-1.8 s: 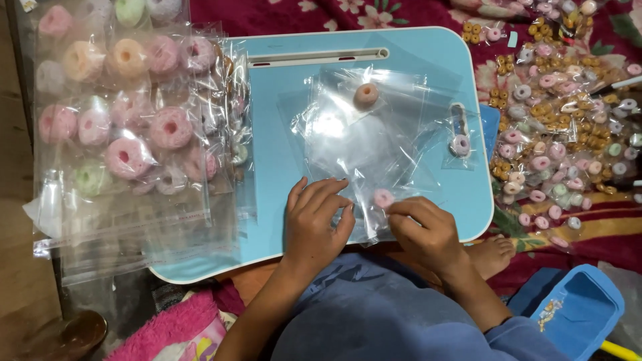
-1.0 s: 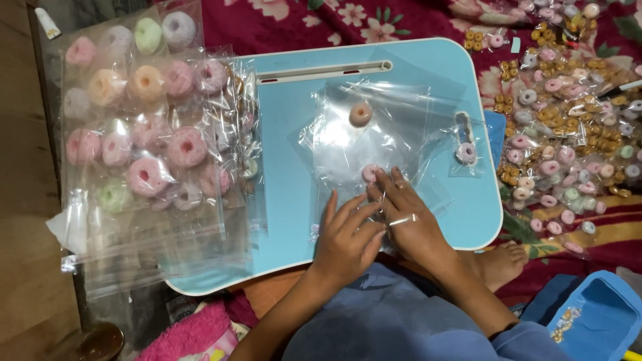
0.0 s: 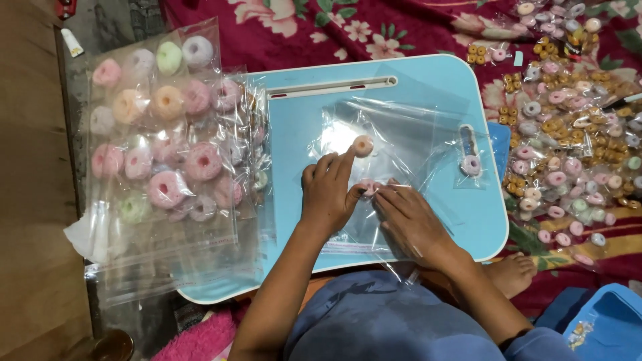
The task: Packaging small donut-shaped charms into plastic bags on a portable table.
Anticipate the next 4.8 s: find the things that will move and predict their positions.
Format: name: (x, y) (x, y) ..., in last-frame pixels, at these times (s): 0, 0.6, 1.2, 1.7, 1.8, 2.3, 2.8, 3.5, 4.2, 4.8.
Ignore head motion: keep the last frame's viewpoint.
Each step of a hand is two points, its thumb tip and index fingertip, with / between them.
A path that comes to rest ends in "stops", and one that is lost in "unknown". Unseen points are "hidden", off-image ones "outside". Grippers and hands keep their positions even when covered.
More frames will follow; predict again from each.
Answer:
peach donut charm: (362, 146) (370, 144) (393, 121) stops
small pink donut charm: (368, 188) (360, 168) (355, 156) (355, 155) (355, 151) (354, 139) (373, 111) stops
lavender donut charm: (470, 165) (470, 165) (470, 165) (470, 165) (470, 165) (470, 165) (470, 165) (507, 193) (417, 265) hidden
left hand: (368, 186)/(352, 150) (364, 189)/(357, 149) (385, 206)/(369, 155) (377, 191)/(350, 146) (378, 192)/(349, 146) (376, 193)/(347, 147) (374, 190)/(353, 162) (394, 246)/(382, 209) (386, 231)/(382, 233) (383, 212)/(384, 205)
right hand: (382, 223)/(374, 195) (364, 208)/(362, 180) (362, 208)/(357, 175) (360, 215)/(361, 185) (357, 217)/(359, 186) (356, 214)/(354, 178) (473, 198)/(474, 200) (493, 198)/(516, 182) (419, 270)/(398, 262) (440, 246)/(426, 229)

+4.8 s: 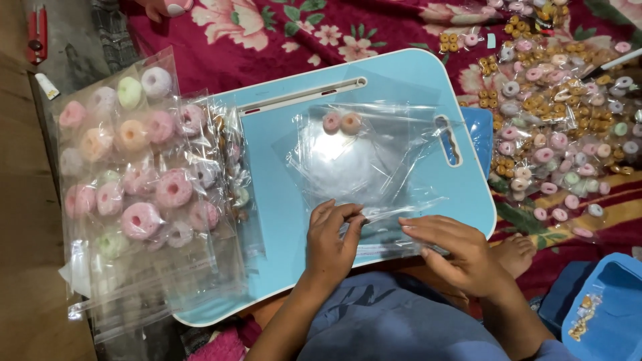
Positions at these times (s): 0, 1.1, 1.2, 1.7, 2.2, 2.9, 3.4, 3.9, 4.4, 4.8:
left hand: (361, 218)/(361, 210) (364, 237)/(368, 229) (375, 241)/(371, 225) (363, 237)/(368, 232) (359, 224)/(358, 213) (347, 232)/(364, 217) (348, 240)/(359, 222) (351, 242)/(376, 212) (357, 242)/(383, 220) (362, 246)/(392, 226)
right hand: (420, 246)/(403, 230) (399, 245)/(379, 234) (397, 247)/(377, 236) (397, 249)/(377, 240) (402, 270)/(388, 264) (400, 243)/(382, 239) (403, 242)/(387, 236) (387, 232)/(371, 212) (364, 217)/(358, 195) (354, 193)/(345, 187)

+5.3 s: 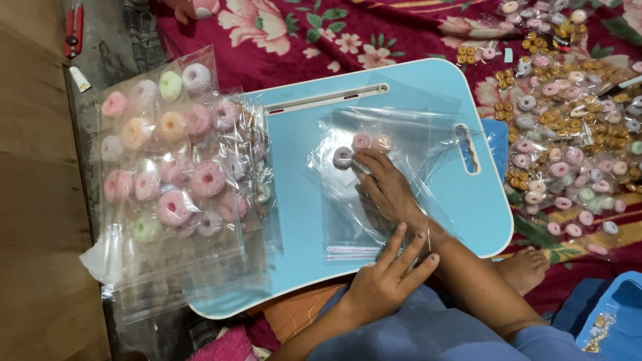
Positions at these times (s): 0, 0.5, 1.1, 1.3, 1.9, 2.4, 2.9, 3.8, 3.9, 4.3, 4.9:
left hand: (407, 259)/(433, 255) (367, 196)/(336, 165) (367, 198)/(335, 165) (367, 198)/(335, 166) (367, 199)/(337, 168) (368, 198)/(340, 169) (369, 198)/(338, 166) (359, 161)/(352, 131) (366, 165)/(358, 135) (370, 166)/(358, 135) (377, 172)/(368, 138)
right hand: (361, 174)/(354, 155) (365, 185)/(357, 161) (364, 188)/(356, 164) (364, 190)/(356, 165) (364, 189)/(356, 164) (373, 217)/(365, 187) (425, 256)/(408, 226) (359, 202)/(362, 171) (360, 204)/(362, 170) (360, 208)/(367, 172) (353, 202)/(373, 165)

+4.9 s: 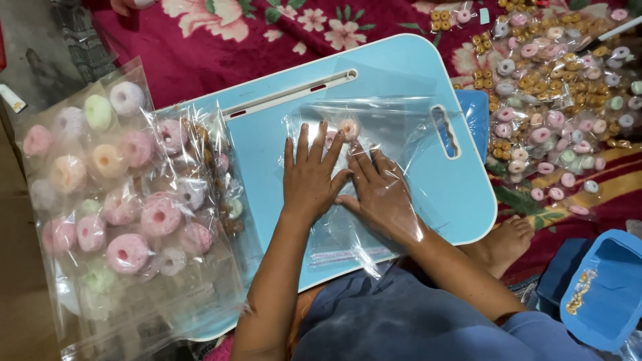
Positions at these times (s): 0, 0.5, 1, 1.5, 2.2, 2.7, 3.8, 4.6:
clear plastic bag: (351, 185) (350, 182) (365, 180) (361, 177) (362, 178) (350, 179) stops
larger pink donut charm: hidden hidden hidden hidden (571, 176) (450, 177) (386, 243) (367, 205)
left hand: (355, 170)/(342, 133) (355, 167)/(342, 133) (356, 171)/(342, 133) (358, 174)/(345, 134) (363, 170)/(337, 129) (387, 245)/(375, 202) (369, 221)/(365, 216) (413, 244)/(402, 220)
right hand: (334, 202)/(351, 159) (358, 232)/(361, 187) (538, 183)/(535, 175) (507, 128)/(507, 106) (558, 173)/(580, 175) (453, 186)/(462, 186) (400, 251)/(395, 241) (387, 216)/(383, 204)

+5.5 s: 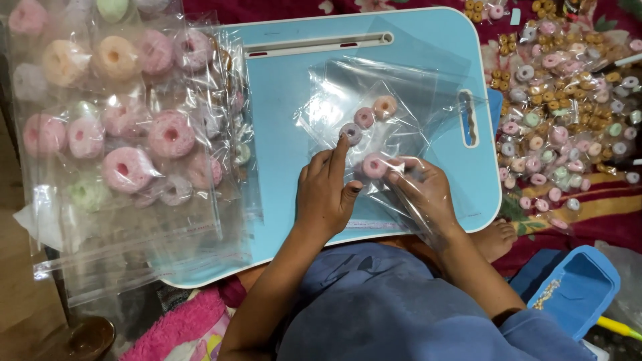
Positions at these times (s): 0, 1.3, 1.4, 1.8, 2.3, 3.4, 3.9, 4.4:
larger pink donut charm: (374, 166) hidden hidden (328, 155) hidden (338, 143) stops
left hand: (362, 186)/(343, 138) (376, 207)/(354, 154) (376, 207)/(351, 153) (375, 205)/(350, 151) (376, 203)/(351, 150) (376, 203)/(371, 151) (397, 193)/(402, 142) (405, 191)/(407, 138)
right hand: (383, 179)/(386, 165) (359, 165)/(349, 148) (359, 164)/(345, 147) (362, 168)/(349, 149) (365, 176)/(352, 166) (468, 265)/(440, 238) (556, 233)/(559, 205) (524, 219)/(532, 185)

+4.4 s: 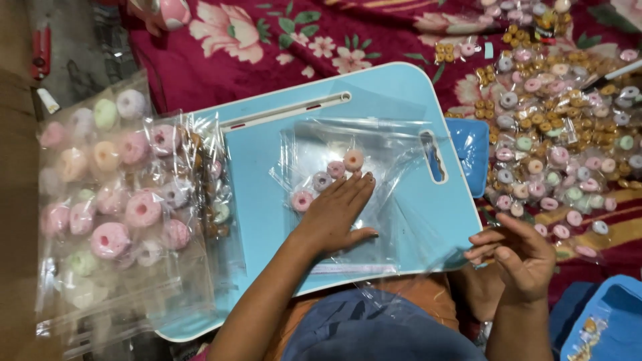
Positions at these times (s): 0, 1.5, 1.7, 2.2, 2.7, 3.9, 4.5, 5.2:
clear plastic bag: (343, 197) (343, 191) (355, 191) (363, 192) (345, 195) (336, 200) (340, 197) (342, 195)
pale lilac-white donut charm: hidden (507, 195) (507, 195) (507, 195) (522, 205) (352, 288) hidden hidden
left hand: (377, 232)/(375, 182) (380, 212)/(387, 191) (380, 217)/(381, 185) (381, 224)/(381, 179) (361, 272)/(343, 226) (363, 251)/(359, 253) (355, 244)/(331, 206) (357, 252)/(333, 206)
right hand: (500, 251)/(502, 216) (551, 222)/(555, 206) (625, 224)/(633, 215) (520, 176)/(524, 164) (530, 210)/(537, 204) (390, 270)/(376, 247) (383, 254)/(373, 230) (360, 240)/(373, 197)

